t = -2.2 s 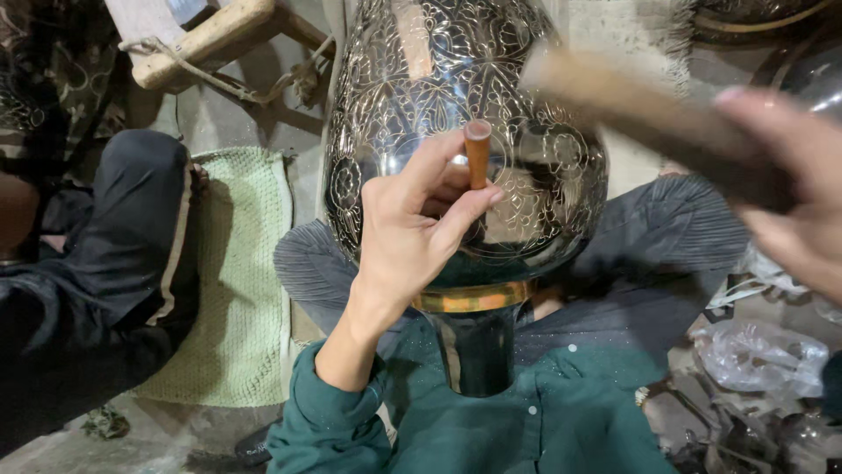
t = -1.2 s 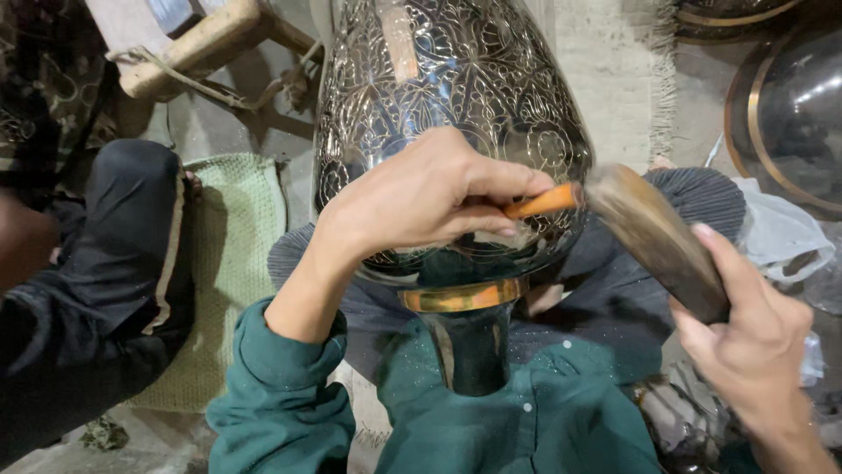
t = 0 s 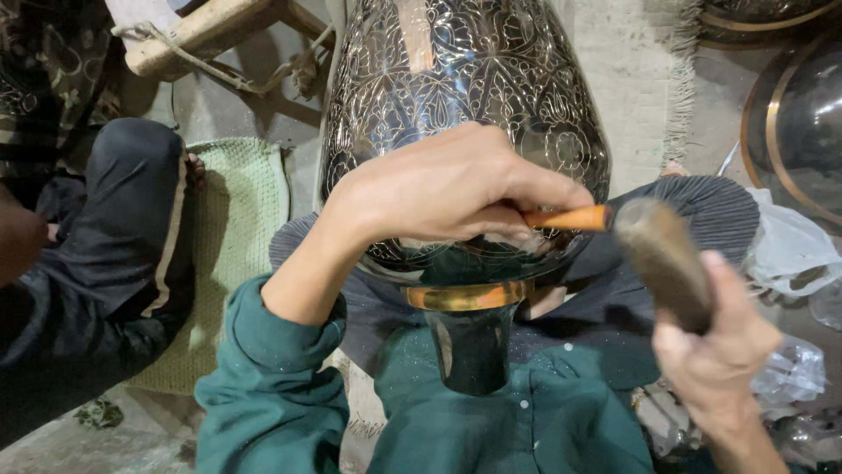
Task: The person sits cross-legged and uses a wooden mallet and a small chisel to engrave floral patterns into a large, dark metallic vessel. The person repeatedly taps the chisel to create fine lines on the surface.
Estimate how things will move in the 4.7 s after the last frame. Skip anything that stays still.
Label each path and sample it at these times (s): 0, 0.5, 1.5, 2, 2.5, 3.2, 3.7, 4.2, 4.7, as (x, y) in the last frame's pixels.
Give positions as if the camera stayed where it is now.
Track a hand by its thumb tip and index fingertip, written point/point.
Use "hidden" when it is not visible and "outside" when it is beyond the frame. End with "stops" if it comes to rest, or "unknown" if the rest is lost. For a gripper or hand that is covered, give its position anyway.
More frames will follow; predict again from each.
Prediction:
small orange-handled chisel: (568, 219) (526, 169) (485, 145) (500, 151) (536, 177) (579, 239) (564, 206) (533, 196) (541, 210)
flat wooden mallet: (664, 263) (721, 149) (657, 137) (667, 122) (734, 188) (771, 287) (704, 212) (766, 185) (774, 204)
left hand: (537, 245)/(588, 203) (510, 205)/(531, 141) (501, 181)/(488, 107) (504, 187)/(495, 115) (526, 214)/(551, 156) (538, 259)/(591, 229) (539, 240)/(576, 195) (521, 228)/(539, 174) (524, 244)/(549, 197)
right hand: (666, 282)/(719, 265) (730, 224)/(735, 162) (746, 189)/(714, 107) (744, 176)/(751, 104) (733, 248)/(764, 170) (672, 300)/(725, 277) (718, 277)/(757, 225) (737, 252)/(739, 199) (713, 293)/(747, 222)

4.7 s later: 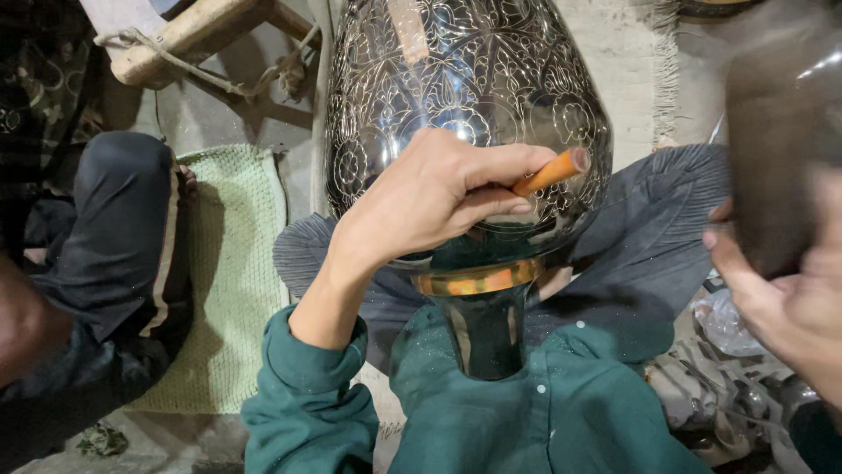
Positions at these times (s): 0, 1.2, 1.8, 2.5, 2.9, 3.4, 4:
small orange-handled chisel: (550, 174) (567, 194) (577, 217) (468, 110) (471, 112) (451, 123) (422, 189)
flat wooden mallet: (774, 151) (677, 218) (668, 254) (649, 177) (669, 103) (614, 2) (538, 107)
left hand: (536, 210)/(557, 160) (543, 219)/(576, 183) (535, 237)/(585, 209) (494, 146)/(473, 76) (489, 147)/(468, 71) (475, 148)/(445, 95) (458, 176)/(431, 180)
right hand: (720, 247)/(749, 171) (686, 257)/(745, 223) (674, 283)/(711, 264) (671, 242)/(693, 167) (719, 170)/(702, 84) (695, 108)/(639, 37) (626, 55)/(579, 0)

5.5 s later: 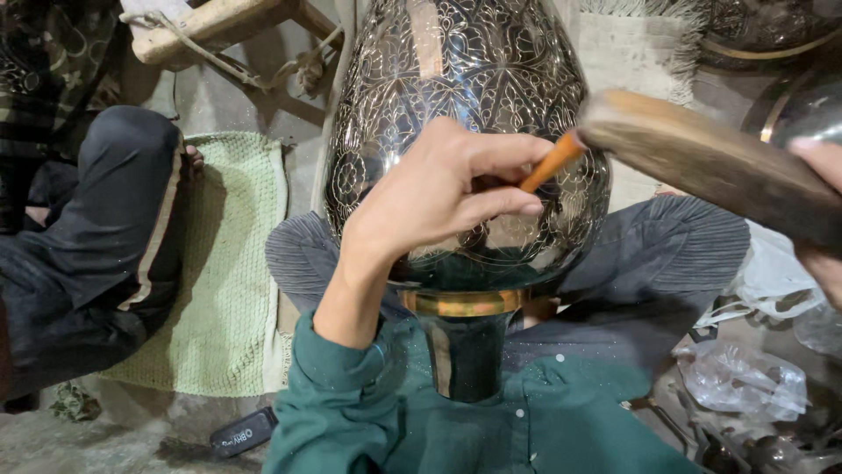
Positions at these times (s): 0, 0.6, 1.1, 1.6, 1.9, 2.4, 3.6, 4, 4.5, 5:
small orange-handled chisel: (551, 162) (507, 131) (526, 140) (455, 183) (444, 201) (496, 164) (600, 217) (583, 193) (603, 235) (569, 152)
flat wooden mallet: (717, 165) (661, 197) (805, 50) (687, 125) (628, 135) (655, 100) (705, 267) (730, 238) (759, 345) (679, 276)
left hand: (541, 206)/(559, 150) (520, 177)/(515, 88) (523, 183)/(532, 112) (488, 192)/(457, 146) (478, 202)/(426, 173) (505, 194)/(500, 141) (568, 248)/(595, 213) (563, 226)/(585, 184) (559, 261)/(603, 231) (559, 202)/(589, 153)
right hand: (741, 222)/(762, 151) (721, 254)/(712, 179) (752, 160)/(748, 86) (746, 188)/(733, 118) (697, 155)/(675, 73) (722, 134)/(679, 58) (692, 299)/(752, 246) (723, 289)/(778, 243) (656, 328)/(700, 315) (639, 312)/(692, 273)

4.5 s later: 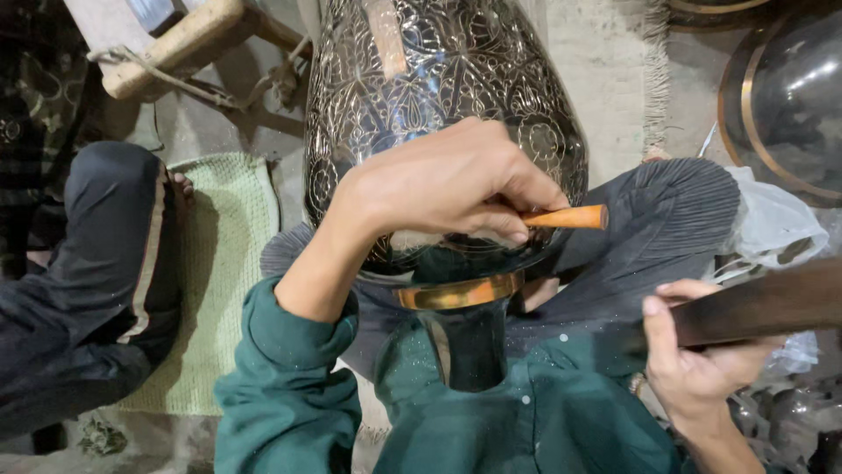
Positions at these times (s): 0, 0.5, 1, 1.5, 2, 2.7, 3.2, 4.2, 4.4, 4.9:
small orange-handled chisel: (566, 219) (517, 140) (414, 196) hidden hidden (458, 192) (445, 202) (458, 207) (456, 207) (412, 213)
flat wooden mallet: (750, 308) (663, 247) (605, 171) (501, 196) (449, 199) (608, 58) (593, 145) (573, 156) (769, 74) (583, 183)
left hand: (526, 250)/(566, 214) (515, 191)/(537, 139) (446, 200)/(409, 171) (427, 233)/(412, 225) (431, 233)/(421, 232) (467, 207)/(462, 181) (468, 208)/(454, 188) (471, 214)/(460, 190) (472, 215)/(458, 190) (479, 221)/(462, 219)
right hand: (646, 302)/(688, 284) (628, 288)/(675, 243) (689, 234)/(648, 150) (649, 161)/(572, 101) (637, 175)/(544, 114) (716, 114)/(651, 67) (727, 126)/(667, 75) (729, 150)/(661, 95) (729, 154)/(661, 95) (714, 177)/(658, 114)

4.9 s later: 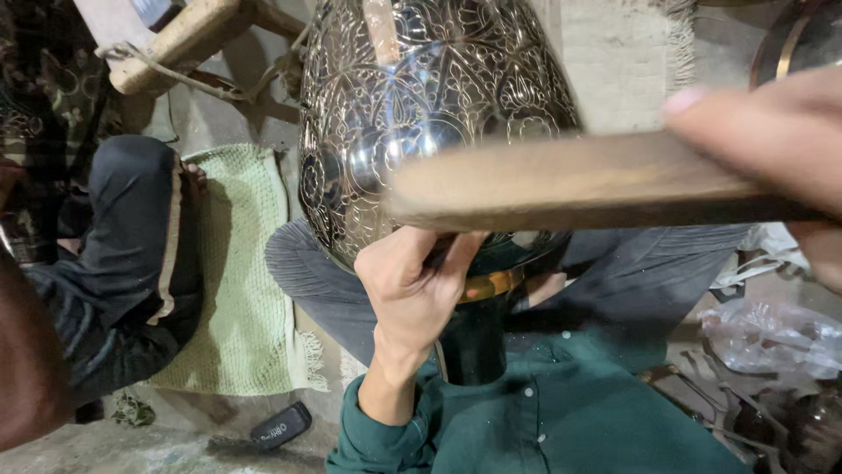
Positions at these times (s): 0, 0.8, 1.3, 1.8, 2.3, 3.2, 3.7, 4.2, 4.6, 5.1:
small orange-handled chisel: (412, 214) (345, 223) (426, 205) (475, 178) (487, 193) (435, 205) (419, 178) (436, 191) (486, 192) (540, 224)
flat wooden mallet: (592, 182) (662, 167) (687, 234) (631, 215) (676, 175) (606, 137) (669, 110) (623, 116) (668, 149) (730, 226)
left hand: (481, 222)/(463, 220) (399, 219)/(377, 208) (445, 226)/(435, 186) (477, 215)/(482, 148) (479, 222)/(492, 167) (451, 223)/(434, 202) (450, 202)/(423, 160) (454, 205)/(433, 155) (480, 216)/(494, 163) (515, 249)/(550, 212)
right hand: (737, 176)/(674, 108) (753, 227)/(727, 126) (620, 279)/(643, 271) (666, 275)/(694, 239) (733, 237)/(754, 186) (729, 171)/(724, 91) (763, 205)/(742, 125) (744, 140)/(719, 72) (757, 192)/(751, 142) (697, 273)/(741, 246)

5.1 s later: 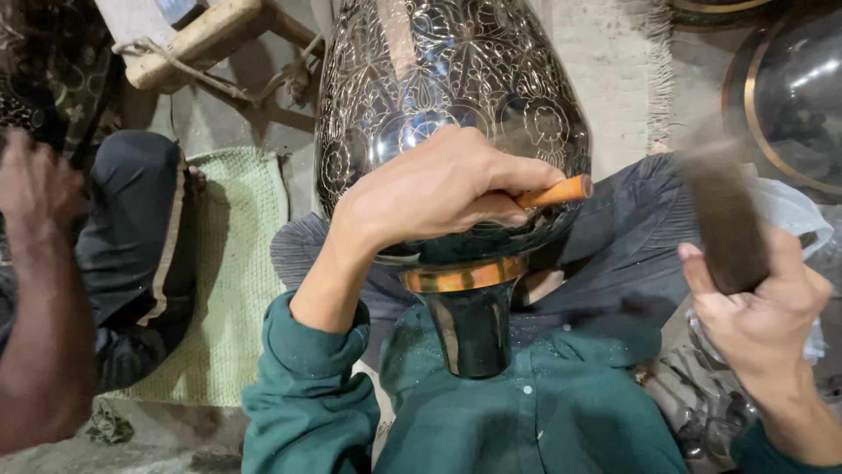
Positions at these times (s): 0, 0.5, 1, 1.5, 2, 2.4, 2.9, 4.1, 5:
small orange-handled chisel: (553, 194) (539, 190) (494, 162) (457, 164) (482, 174) (524, 175) (564, 205) (570, 203) (465, 184)
flat wooden mallet: (721, 211) (662, 212) (705, 237) (633, 167) (651, 141) (678, 179) (718, 249) (714, 252) (623, 149)
left hand: (528, 219)/(562, 182) (521, 221)/(548, 179) (498, 195)/(507, 143) (484, 184)/(453, 138) (486, 190)/(481, 139) (514, 203)/(532, 142) (534, 224)/(583, 185) (545, 223)/(586, 190) (477, 199)/(465, 174)
right hand: (692, 256)/(732, 229) (694, 263)/(726, 231) (682, 270)/(725, 234) (715, 228)/(702, 147) (752, 151)/(728, 99) (755, 221)/(747, 168) (684, 292)/(725, 260) (661, 283)/(699, 261) (755, 194)/(740, 111)

